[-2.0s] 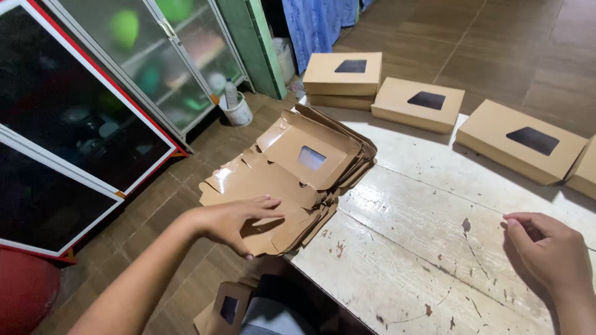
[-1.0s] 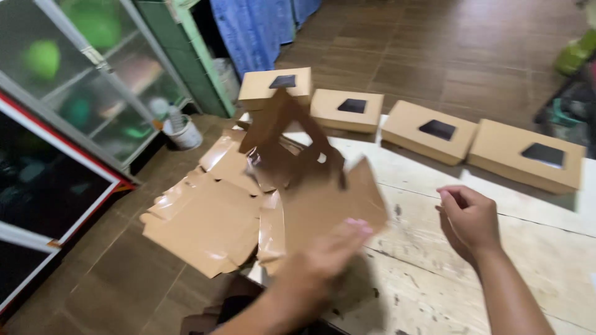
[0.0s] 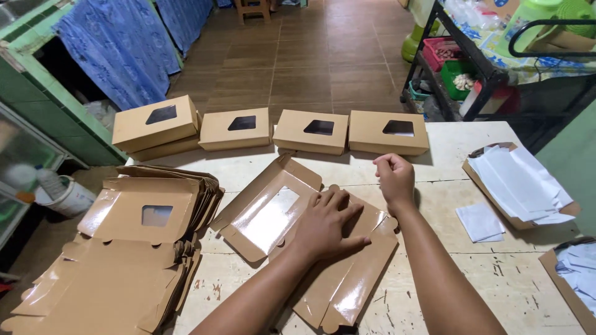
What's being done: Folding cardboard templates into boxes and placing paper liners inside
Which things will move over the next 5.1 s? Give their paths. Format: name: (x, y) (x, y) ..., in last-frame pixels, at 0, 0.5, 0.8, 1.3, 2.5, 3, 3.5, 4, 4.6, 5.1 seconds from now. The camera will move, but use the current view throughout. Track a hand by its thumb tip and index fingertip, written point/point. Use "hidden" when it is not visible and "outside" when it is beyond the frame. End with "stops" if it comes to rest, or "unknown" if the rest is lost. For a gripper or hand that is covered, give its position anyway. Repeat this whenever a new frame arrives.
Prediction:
left hand: (367, 243)/(360, 208) (371, 238)/(372, 214) (367, 228)/(366, 205) (355, 206)/(355, 195) (349, 202)/(351, 195) (348, 200)/(350, 195) (348, 200)/(350, 195) (349, 205)/(354, 196) (339, 217)/(367, 202) (351, 198)/(338, 152)
right hand: (380, 163)/(373, 163) (378, 173)/(373, 175) (374, 189)/(370, 188) (377, 184)/(371, 179) (377, 203)/(366, 180) (370, 222)/(367, 215) (364, 222)/(357, 204) (370, 190)/(365, 177) (374, 198)/(375, 189) (366, 201)/(372, 200)

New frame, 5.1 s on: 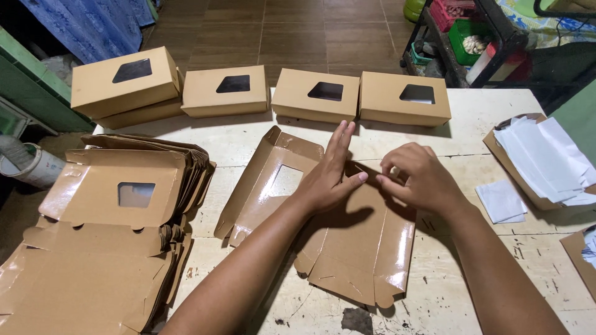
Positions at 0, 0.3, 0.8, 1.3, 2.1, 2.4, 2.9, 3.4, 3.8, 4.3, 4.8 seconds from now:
brown cardboard box template with window: (319, 217) (319, 218) (318, 217) (327, 220) (353, 222) (354, 221) (356, 220) (354, 220) (353, 222) (353, 236) (353, 232)
left hand: (367, 177)/(353, 123) (369, 172)/(356, 122) (371, 176)/(361, 124) (369, 186)/(381, 144) (362, 183)/(357, 159) (361, 184)/(357, 159) (351, 184)/(357, 160) (350, 185)/(357, 160) (353, 193)/(361, 168) (358, 207)/(371, 176) (352, 195)/(372, 140)
right hand: (379, 178)/(385, 177) (368, 203)/(377, 203) (362, 210)/(375, 200) (382, 182)/(386, 177) (407, 178)/(397, 161) (387, 178)/(386, 173) (373, 187)/(375, 188) (369, 190)/(371, 182) (396, 172)/(386, 165) (394, 183)/(385, 172) (369, 195)/(365, 187)

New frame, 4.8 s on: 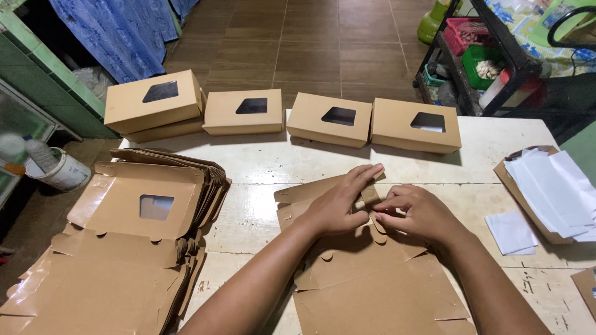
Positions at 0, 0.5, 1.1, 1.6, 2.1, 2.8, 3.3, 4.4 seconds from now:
brown cardboard box template with window: (361, 254) (362, 255) (364, 254) (367, 256) (361, 265) (361, 265) (378, 259) (386, 257)
left hand: (362, 217)/(383, 165) (363, 220)/(387, 171) (365, 220)/(392, 174) (366, 192)/(372, 183) (371, 202)/(383, 193) (375, 201)/(386, 195) (360, 191)/(369, 188) (359, 194)/(364, 178)
right hand: (378, 217)/(374, 210) (375, 220)/(376, 210) (395, 208)/(389, 180) (397, 201)/(394, 173) (384, 203)/(380, 191) (382, 202)/(379, 179) (410, 199)/(403, 184) (389, 198)/(386, 178)

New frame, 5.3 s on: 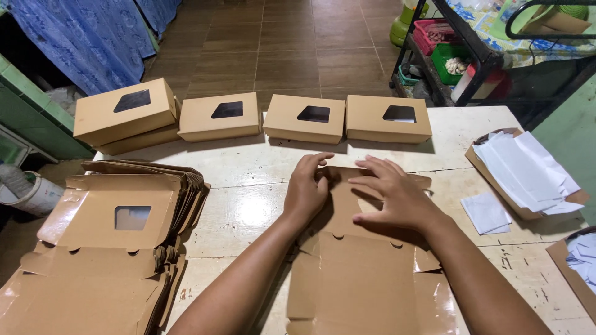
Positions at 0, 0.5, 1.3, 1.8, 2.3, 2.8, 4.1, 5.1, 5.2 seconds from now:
brown cardboard box template with window: (367, 249) (363, 248) (332, 251) (330, 251) (329, 250) (331, 251) (331, 250) (346, 238) (347, 238)
left hand: (320, 178)/(333, 153) (318, 176)/(320, 145) (336, 222)/(346, 194) (329, 193)/(331, 186) (324, 193)/(319, 178) (330, 196)/(334, 174) (316, 198)/(327, 168) (336, 199)/(336, 185) (335, 203)/(333, 191)
right hand: (351, 221)/(349, 182) (347, 235)/(342, 195) (351, 216)/(358, 192) (357, 206)/(367, 193) (354, 205)/(356, 179) (354, 204)/(360, 183) (359, 204)/(361, 182) (375, 198)/(384, 174) (375, 198)/(386, 174)

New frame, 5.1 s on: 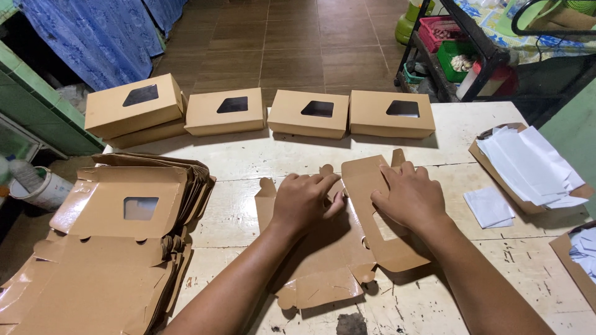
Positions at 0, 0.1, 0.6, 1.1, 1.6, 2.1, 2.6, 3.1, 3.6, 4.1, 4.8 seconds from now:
brown cardboard box template with window: (346, 231) (348, 230) (348, 228) (349, 226) (371, 222) (374, 221) (376, 219) (375, 220) (379, 221) (379, 221) (383, 222)
left hand: (337, 192)/(337, 179) (336, 196)/(334, 184) (333, 195)/(333, 181) (334, 202)/(344, 177) (311, 180)/(305, 148) (310, 176)/(306, 172) (306, 184)/(310, 186) (312, 177)/(313, 172) (304, 173)/(299, 140) (297, 164)/(281, 138) (326, 184)/(327, 143)
right hand: (376, 191)/(385, 168) (376, 192)/(387, 169) (376, 195)/(388, 171) (345, 226)/(342, 199) (362, 213)/(372, 196) (370, 213)/(379, 195) (372, 213)/(380, 194) (374, 214)/(376, 194) (345, 247)/(347, 201) (343, 256)/(341, 204) (342, 252)/(338, 203)

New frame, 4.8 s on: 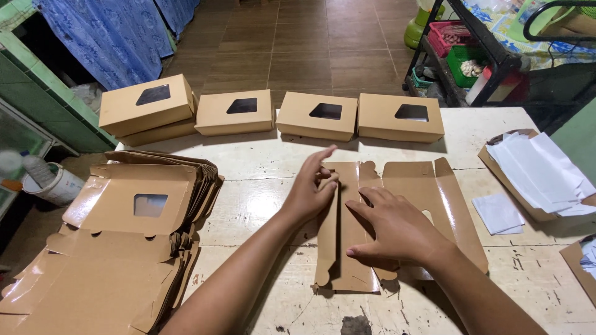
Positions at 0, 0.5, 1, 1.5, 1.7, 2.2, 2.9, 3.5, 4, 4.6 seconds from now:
brown cardboard box template with window: (391, 225) (392, 225) (389, 223) (378, 205) (373, 208) (385, 201) (389, 205) (393, 196) (397, 199) (379, 199)
left hand: (334, 185)/(336, 145) (350, 202)/(353, 200) (335, 186)/(334, 198) (295, 166)/(299, 175) (299, 155)/(286, 139) (335, 193)/(343, 171) (338, 203)/(350, 201) (354, 190)/(343, 158) (357, 201)/(359, 195) (339, 176)/(345, 169)
right hand: (349, 253)/(346, 205) (349, 253)/(349, 207) (358, 248)/(346, 205) (369, 219)/(371, 199) (362, 225)/(367, 201) (378, 206)/(381, 192) (381, 205)/(379, 200) (394, 229)/(394, 218) (376, 216)/(380, 201) (376, 224)/(382, 203)

